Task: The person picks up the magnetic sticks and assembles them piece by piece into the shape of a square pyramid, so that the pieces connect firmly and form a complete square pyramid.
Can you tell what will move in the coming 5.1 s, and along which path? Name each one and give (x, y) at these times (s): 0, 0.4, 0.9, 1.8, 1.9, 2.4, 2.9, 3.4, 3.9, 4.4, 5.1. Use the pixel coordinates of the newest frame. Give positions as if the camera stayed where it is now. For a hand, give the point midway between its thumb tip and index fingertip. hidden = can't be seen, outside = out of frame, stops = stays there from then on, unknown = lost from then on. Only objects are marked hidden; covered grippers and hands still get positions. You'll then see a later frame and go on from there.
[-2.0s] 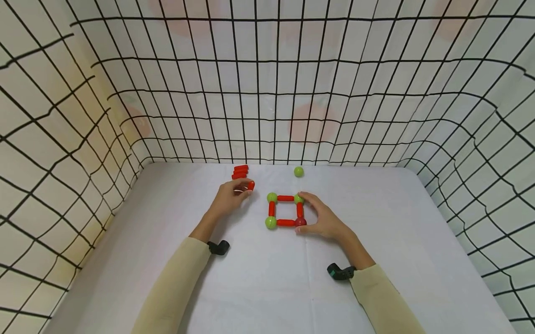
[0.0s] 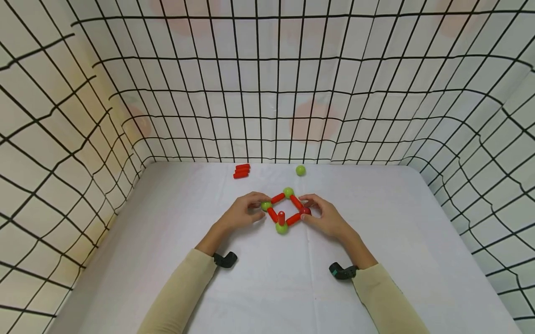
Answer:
red magnetic stick: (282, 218) (294, 217) (298, 212) (299, 211) (299, 211) (299, 211) (299, 211) (299, 211) (299, 211) (299, 211) (303, 204)
red magnetic stick: (241, 175) (241, 175) (241, 175) (241, 175) (241, 175) (241, 178) (240, 178) (243, 183) (259, 197) (270, 207) (276, 216)
left hand: (271, 206) (272, 214) (273, 218) (254, 180) (252, 176) (247, 181) (246, 181) (247, 183) (264, 198) (274, 209) (267, 201)

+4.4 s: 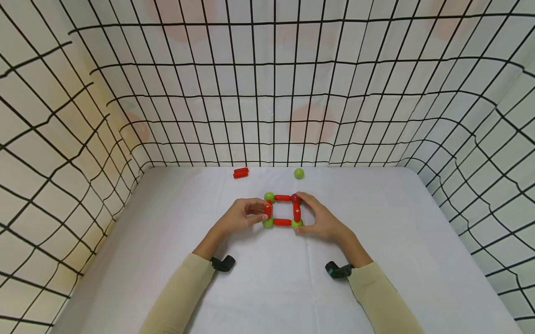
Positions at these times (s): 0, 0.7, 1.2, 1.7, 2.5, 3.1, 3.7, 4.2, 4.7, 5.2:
red magnetic stick: (298, 214) (301, 207) (297, 194) stops
red magnetic stick: (268, 211) (274, 219) (288, 218) (295, 212) stops
red magnetic stick: (241, 174) (241, 174) (241, 174) (241, 174) (241, 174) (241, 175) (241, 187) (254, 197) (267, 210) (268, 213)
left hand: (272, 212) (265, 204) (268, 217) (273, 223) (260, 189) (247, 178) (248, 188) (260, 198) (271, 209) (273, 214)

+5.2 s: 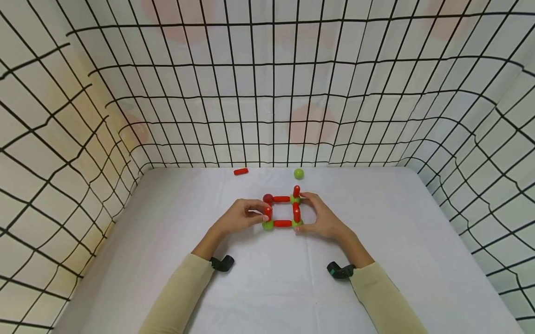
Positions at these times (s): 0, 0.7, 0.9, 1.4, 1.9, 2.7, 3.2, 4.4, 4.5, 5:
red magnetic stick: (297, 191) (282, 186) (277, 186) (274, 190) stops
red magnetic stick: (297, 215) (301, 203) (301, 199) (301, 196) stops
red magnetic stick: (268, 213) (281, 219) (287, 219) (299, 219) stops
red magnetic stick: (241, 172) (241, 172) (241, 172) (241, 172) (241, 172) (242, 172) (240, 177) (269, 209) stops
left hand: (273, 215) (267, 209) (269, 214) (275, 223) (259, 190) (250, 173) (246, 177) (273, 207) (273, 210) (274, 213)

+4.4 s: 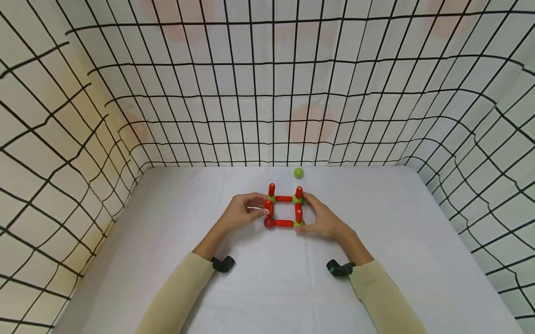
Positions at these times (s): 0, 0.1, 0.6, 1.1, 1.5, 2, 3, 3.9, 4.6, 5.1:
red magnetic stick: (272, 189) (272, 189) (272, 189) (272, 189) (272, 189) (272, 189) (278, 198) (282, 202) stops
red magnetic stick: (299, 192) (299, 192) (299, 192) (299, 192) (299, 192) (299, 192) (291, 199) (295, 203) stops
red magnetic stick: (268, 209) (269, 210) (270, 212) (275, 210) (278, 209) (281, 214) stops
left hand: (273, 206) (273, 209) (274, 212) (279, 209) (282, 209) (276, 196) (283, 205) (279, 182) (300, 174) (304, 177)
right hand: (300, 209) (300, 210) (307, 212) (299, 213) (294, 211) (305, 197) (294, 205) (302, 215) stops

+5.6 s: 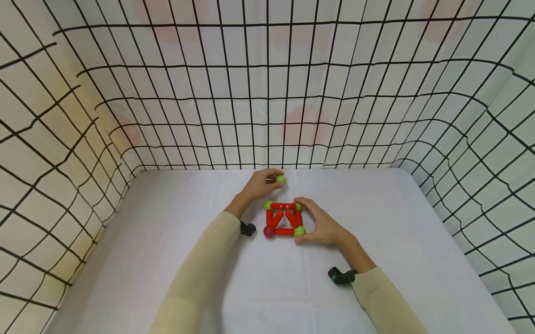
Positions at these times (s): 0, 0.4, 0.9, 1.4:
green magnetic ball: (281, 179) (274, 185) (280, 201) (282, 206)
left hand: (287, 179) (281, 185) (284, 201) (287, 207)

